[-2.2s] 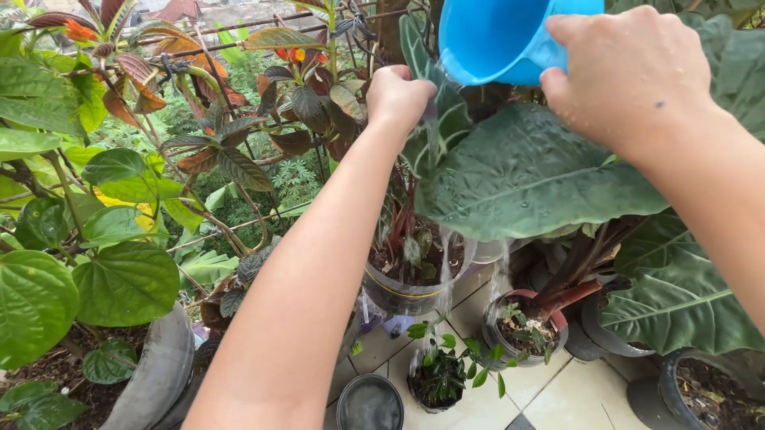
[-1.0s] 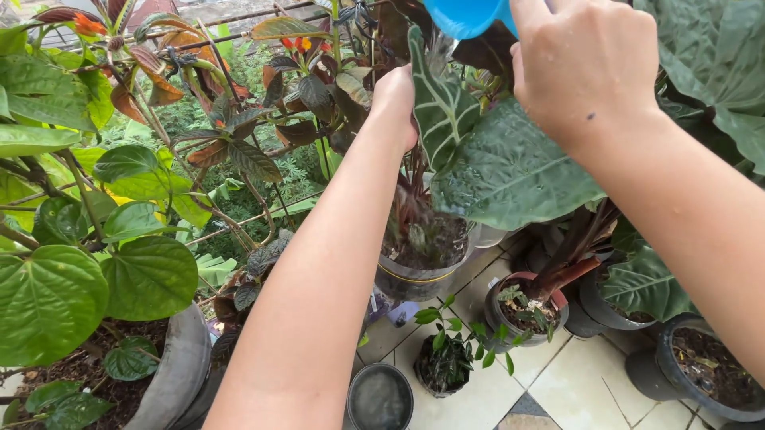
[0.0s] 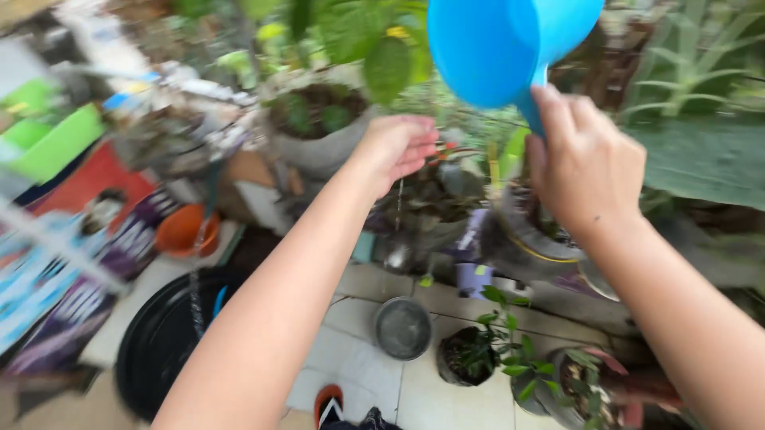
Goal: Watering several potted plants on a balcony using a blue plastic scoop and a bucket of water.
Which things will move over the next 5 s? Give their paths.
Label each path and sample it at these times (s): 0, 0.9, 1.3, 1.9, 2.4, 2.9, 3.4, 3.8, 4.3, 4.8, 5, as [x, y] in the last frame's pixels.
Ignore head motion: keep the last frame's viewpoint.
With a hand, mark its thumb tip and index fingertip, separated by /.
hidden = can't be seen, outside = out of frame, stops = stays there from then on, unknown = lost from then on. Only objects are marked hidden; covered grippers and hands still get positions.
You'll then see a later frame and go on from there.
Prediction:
blue plastic scoop: [512, 43] [142, 298] [158, 340] [214, 333] [196, 351] [133, 328] outside outside outside outside outside
left hand: [425, 129]/[433, 122] [22, 350]/[41, 340] [72, 392]/[88, 383] [120, 379]/[131, 375] [111, 379]/[123, 375] [98, 341]/[101, 333] [99, 425]/[157, 376] outside/[359, 403] outside [697, 399]/[682, 384] [651, 393]/[643, 374]
right hand: [535, 133]/[542, 89] [166, 332]/[159, 310] [181, 368]/[173, 352] [225, 353]/[224, 341] [209, 368]/[219, 367] [165, 361]/[172, 364] [215, 398]/[221, 396] outside outside outside outside

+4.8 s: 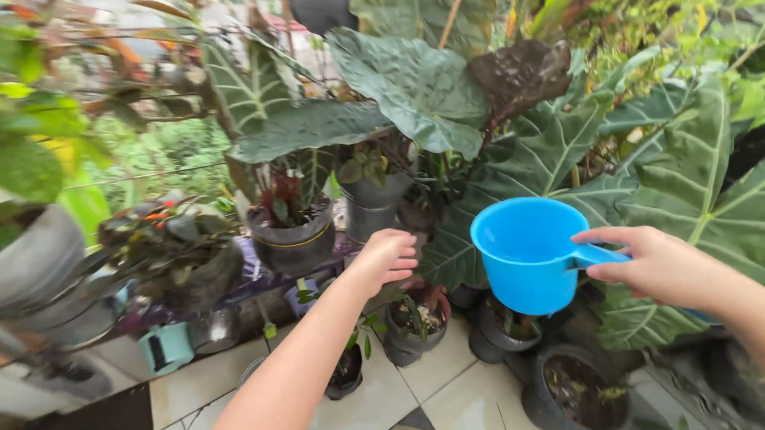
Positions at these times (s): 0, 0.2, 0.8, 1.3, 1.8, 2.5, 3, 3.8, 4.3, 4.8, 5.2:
blue plastic scoop: [533, 254] [545, 291] [579, 286] [586, 308] [676, 284] [753, 364] outside outside outside outside outside
left hand: [410, 238]/[409, 237] [417, 256]/[411, 251] [519, 259]/[534, 228] [528, 253]/[483, 207] [585, 285]/[588, 218] [561, 219]/[526, 185] [664, 229]/[697, 197] [640, 273]/[649, 227] [578, 264]/[583, 227] [591, 251]/[604, 205] [592, 253]/[607, 204]
right hand: [591, 275]/[577, 245] [597, 306]/[584, 279] [619, 286]/[619, 272] [640, 303]/[632, 294] [741, 290]/[741, 272] outside outside outside outside outside outside

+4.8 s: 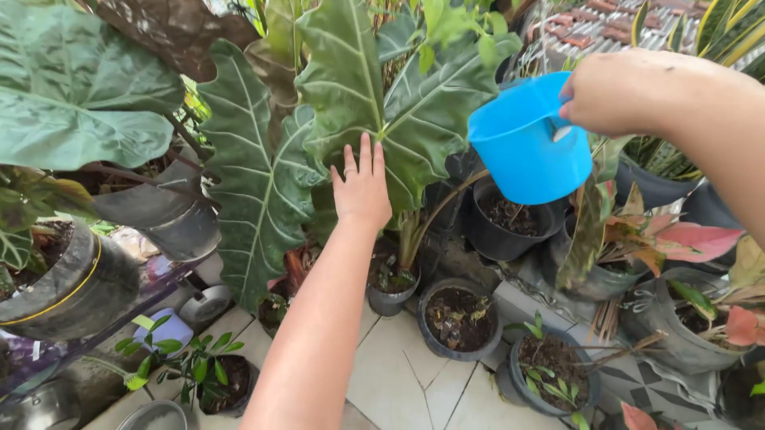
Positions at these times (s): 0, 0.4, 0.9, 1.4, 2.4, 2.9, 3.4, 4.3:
blue plastic scoop: [532, 139] [552, 211] [525, 158] [529, 248] [366, 382] [331, 327] [327, 302] [331, 293]
left hand: [375, 196]/[374, 141] [377, 198]/[375, 140] [420, 178]/[410, 179] [410, 192]/[401, 202] [294, 391]/[297, 390] [311, 318]/[298, 319] [319, 314]/[322, 310] [317, 295]/[318, 291]
right hand: [569, 114]/[574, 114] [627, 176]/[610, 167] [570, 150]/[562, 128] [596, 252]/[587, 223] [394, 384]/[388, 373] [356, 362]/[348, 342] [346, 336]/[343, 323] [353, 305]/[354, 297]

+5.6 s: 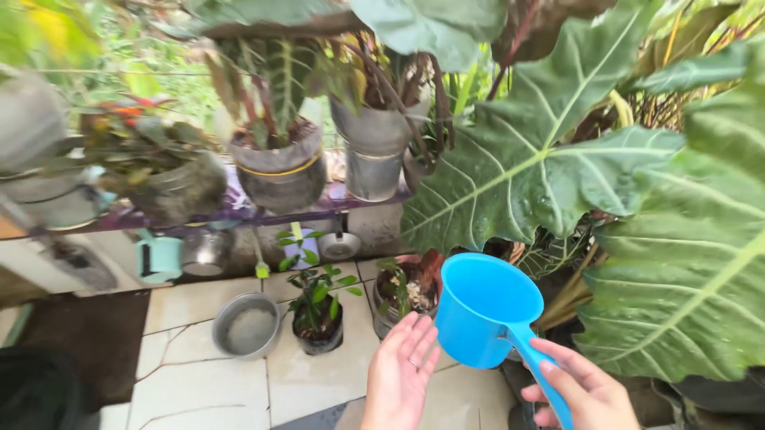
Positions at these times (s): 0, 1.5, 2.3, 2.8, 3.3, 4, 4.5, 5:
blue plastic scoop: [488, 311] outside outside outside outside outside outside outside
left hand: [403, 328]/[415, 314] outside outside outside outside outside outside unknown
right hand: [544, 363]/[535, 345] outside outside outside outside outside outside outside

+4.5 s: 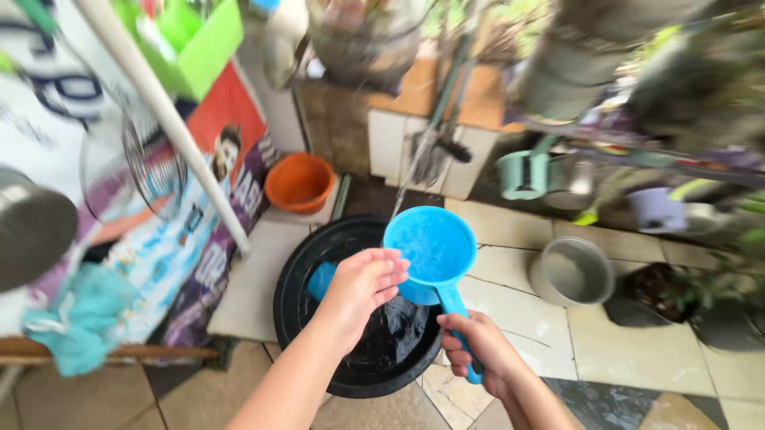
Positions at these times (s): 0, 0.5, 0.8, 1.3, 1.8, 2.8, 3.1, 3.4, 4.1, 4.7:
blue plastic scoop: [430, 256] outside outside hidden hidden hidden hidden hidden hidden hidden
left hand: [390, 261]/[401, 256] outside unknown
right hand: [443, 319]/[451, 327] outside unknown

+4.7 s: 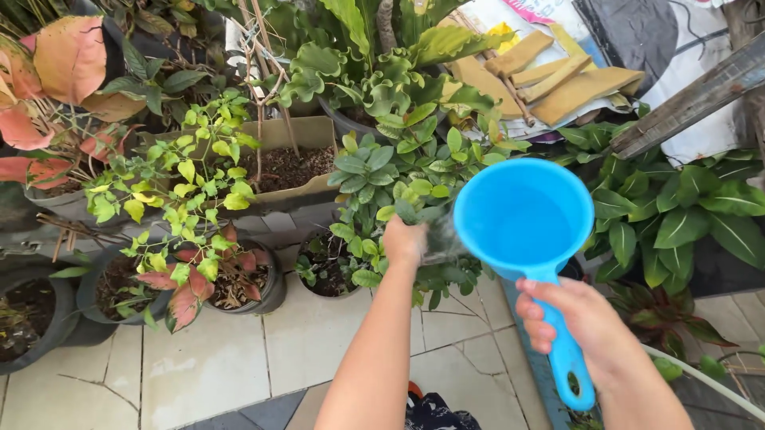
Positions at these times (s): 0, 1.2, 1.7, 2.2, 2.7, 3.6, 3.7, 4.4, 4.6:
blue plastic scoop: [524, 222] [555, 183] [554, 166] [562, 119] [540, 76] [491, 94] [485, 104] [467, 109] [473, 106]
left hand: [427, 221]/[411, 218] [469, 183]/[466, 200] [469, 195]/[466, 193] [453, 192]/[450, 189] [452, 198]/[457, 198] [436, 199]/[439, 195] [435, 189]/[434, 190] [364, 188]/[324, 187] [398, 180]/[371, 176]
right hand: [532, 289]/[522, 294] [547, 242]/[538, 245] [537, 225]/[540, 231] [529, 173]/[530, 191] [497, 127]/[493, 149] [491, 163]/[510, 176] [488, 172]/[509, 187] [478, 181]/[484, 183] [481, 178]/[489, 183]

